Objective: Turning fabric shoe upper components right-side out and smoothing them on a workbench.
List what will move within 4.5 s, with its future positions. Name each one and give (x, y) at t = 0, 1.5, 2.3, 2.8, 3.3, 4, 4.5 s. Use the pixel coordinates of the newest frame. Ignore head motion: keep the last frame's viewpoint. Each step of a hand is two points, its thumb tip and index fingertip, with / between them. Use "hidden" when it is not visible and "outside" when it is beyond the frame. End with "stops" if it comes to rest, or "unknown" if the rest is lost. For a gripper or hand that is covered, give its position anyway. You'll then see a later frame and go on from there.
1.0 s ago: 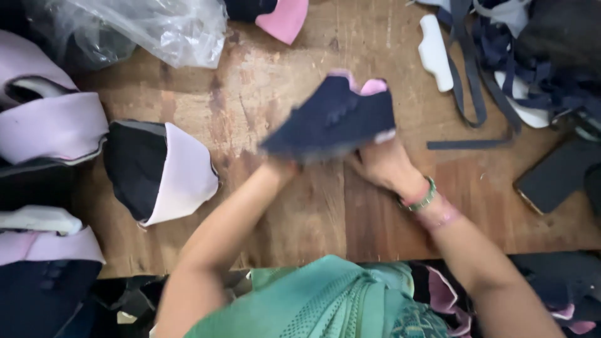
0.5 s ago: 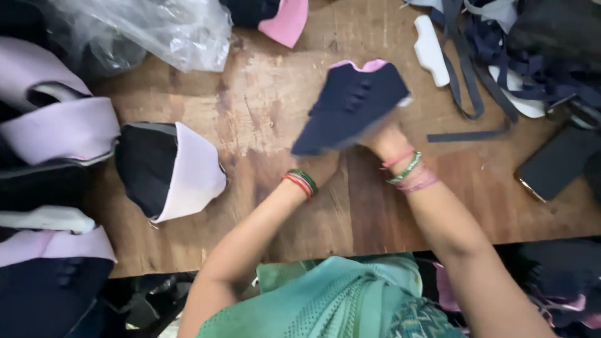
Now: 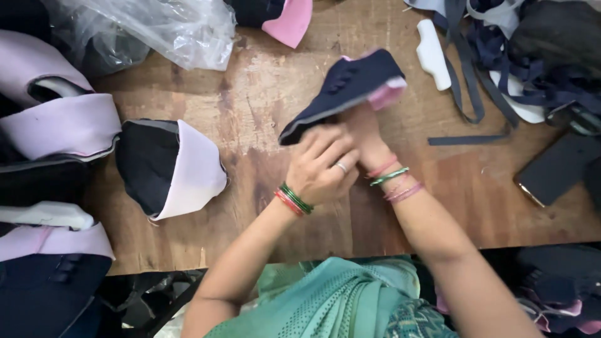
navy shoe upper with pink lining: (349, 92) (324, 103) (329, 105) (327, 117) (345, 137) (325, 118) (328, 121)
left hand: (349, 153)/(350, 145) (325, 98)/(333, 89) (364, 103)/(372, 83) (371, 102)/(361, 74) (383, 125)/(386, 97) (313, 147)/(317, 135) (318, 131)/(321, 119)
right hand: (328, 113)/(330, 98) (356, 120)/(338, 101) (326, 162)/(331, 128) (341, 180)/(347, 163) (342, 192)/(359, 160) (346, 140)/(341, 127) (339, 138)/(336, 114)

